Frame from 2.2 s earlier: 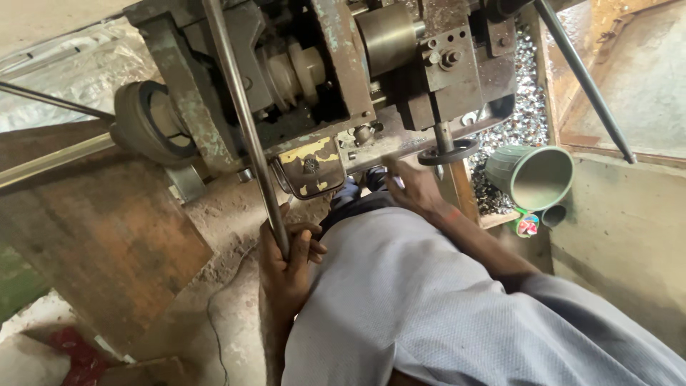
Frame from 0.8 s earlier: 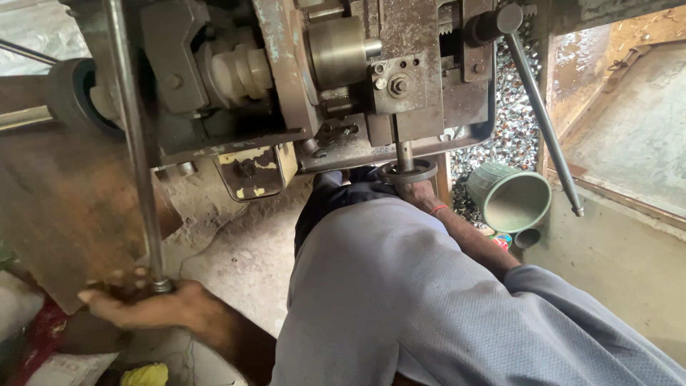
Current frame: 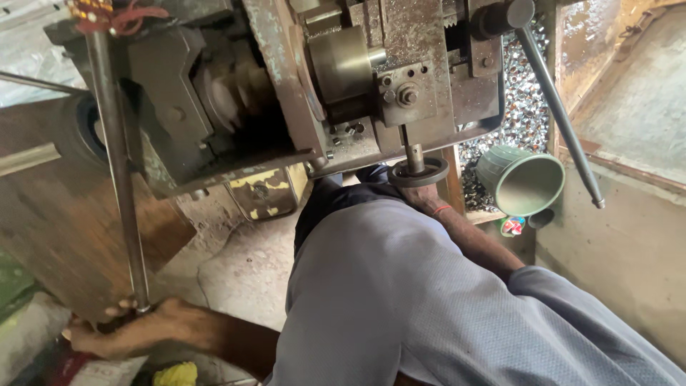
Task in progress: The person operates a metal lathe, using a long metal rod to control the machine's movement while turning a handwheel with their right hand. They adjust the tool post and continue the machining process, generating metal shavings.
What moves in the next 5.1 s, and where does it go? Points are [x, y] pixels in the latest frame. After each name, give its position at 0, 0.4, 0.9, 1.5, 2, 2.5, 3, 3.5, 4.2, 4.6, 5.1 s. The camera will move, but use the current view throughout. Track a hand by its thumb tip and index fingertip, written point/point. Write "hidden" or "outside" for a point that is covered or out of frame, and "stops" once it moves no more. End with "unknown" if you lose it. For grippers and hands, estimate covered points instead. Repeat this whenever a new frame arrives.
long steel lever rod: [121, 172] [130, 198] [127, 201] [127, 205] [124, 204] [122, 205] [123, 205] [123, 206] [128, 201] [128, 204] [125, 206]
black lathe handwheel: [418, 172] [426, 166] stops
left hand: [70, 334]/[87, 313] [77, 362]/[106, 340] [85, 362]/[107, 344] [82, 366]/[109, 350] [91, 362]/[105, 343] [87, 365]/[107, 353] [91, 365]/[106, 350] [85, 357]/[109, 350] [121, 348]/[106, 363] [87, 362]/[110, 354] [86, 363]/[105, 353]
right hand: [393, 181]/[391, 173] [387, 175]/[394, 180] [443, 171]/[438, 170] [404, 179]/[403, 172] [450, 162]/[434, 188] [467, 154]/[442, 183] [472, 152]/[447, 179] [434, 171]/[436, 173] [399, 179]/[401, 170] [425, 169]/[423, 165] [462, 151]/[443, 178]

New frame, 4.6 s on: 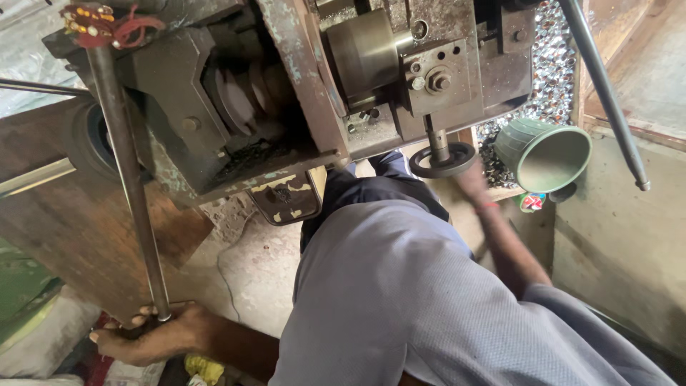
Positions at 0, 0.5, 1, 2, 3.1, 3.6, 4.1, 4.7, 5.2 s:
left hand: [94, 337]/[116, 330] [93, 338]/[111, 328] [92, 336]/[114, 328] [95, 337]/[118, 328] [101, 334]/[112, 322] [95, 332]/[113, 323] [109, 329]/[123, 321] [90, 331]/[108, 319] [99, 339]/[116, 316]
right hand: [440, 161]/[439, 156] [483, 148]/[458, 174] [431, 174]/[428, 191] [430, 182]/[425, 172] [489, 145]/[464, 174] [467, 166]/[463, 173] [433, 165]/[432, 156] [430, 172]/[428, 179] [489, 148]/[461, 176]

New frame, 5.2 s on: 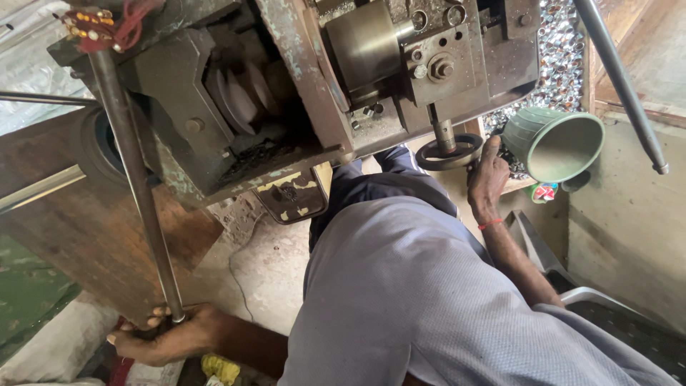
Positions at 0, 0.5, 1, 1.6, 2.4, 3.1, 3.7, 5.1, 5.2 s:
left hand: [118, 342]/[133, 320] [146, 325]/[138, 323] [168, 320]/[136, 331] [108, 334]/[129, 324] [110, 338]/[127, 326] [157, 312]/[122, 333] [112, 333]/[131, 328] stops
right hand: [498, 138]/[470, 168] [417, 167]/[426, 164] [449, 162]/[439, 155] [429, 164]/[424, 157] [496, 134]/[475, 167] [428, 182]/[430, 176] [464, 155]/[456, 144] [453, 152]/[454, 153] [467, 162]/[465, 165]

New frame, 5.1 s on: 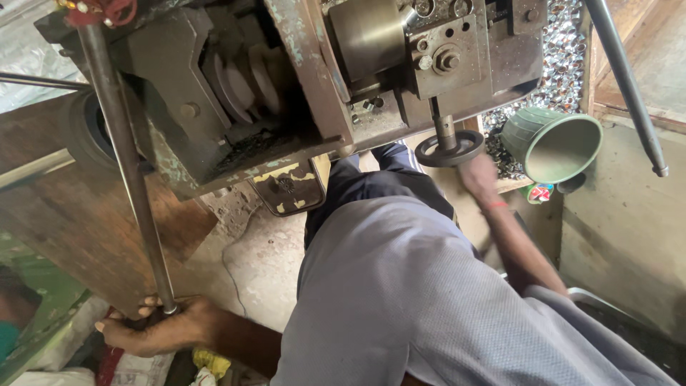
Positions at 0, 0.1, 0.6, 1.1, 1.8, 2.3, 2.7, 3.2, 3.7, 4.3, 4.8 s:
right hand: [456, 151]/[456, 153] [470, 162]/[468, 164] [438, 154]/[439, 151] [424, 168]/[424, 176] [499, 136]/[474, 169] [435, 157]/[440, 159] [433, 163]/[433, 158] [467, 165]/[461, 153] [488, 145]/[460, 161] [466, 155]/[457, 180] [445, 181]/[443, 187]

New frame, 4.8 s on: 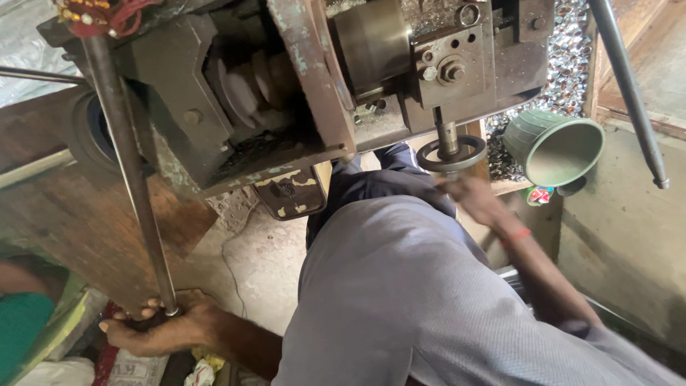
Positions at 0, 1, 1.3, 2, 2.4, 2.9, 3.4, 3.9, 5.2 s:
right hand: [446, 184]/[443, 189] [454, 164]/[447, 178] [503, 147]/[474, 176] [440, 158]/[448, 156] [438, 164]/[438, 153] [473, 163]/[466, 156] [491, 148]/[464, 156] [500, 145]/[471, 169] [476, 159]/[467, 151]

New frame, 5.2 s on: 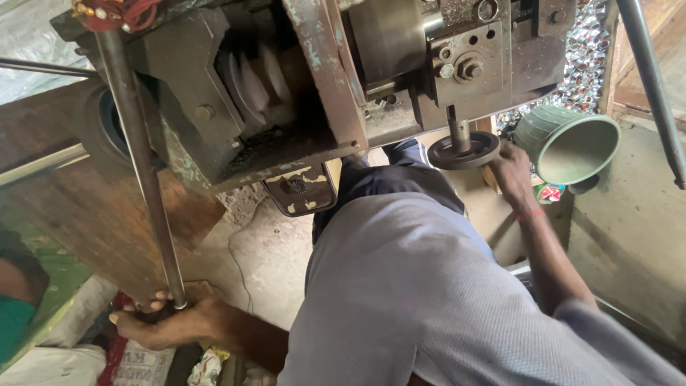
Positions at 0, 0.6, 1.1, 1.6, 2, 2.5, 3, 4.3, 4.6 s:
right hand: [484, 154]/[475, 146] [510, 142]/[479, 171] [513, 143]/[486, 176] [471, 175]/[464, 180] [450, 162]/[453, 147] [431, 165]/[435, 158] [515, 138]/[488, 170] [447, 159]/[442, 151] [483, 154]/[475, 145]

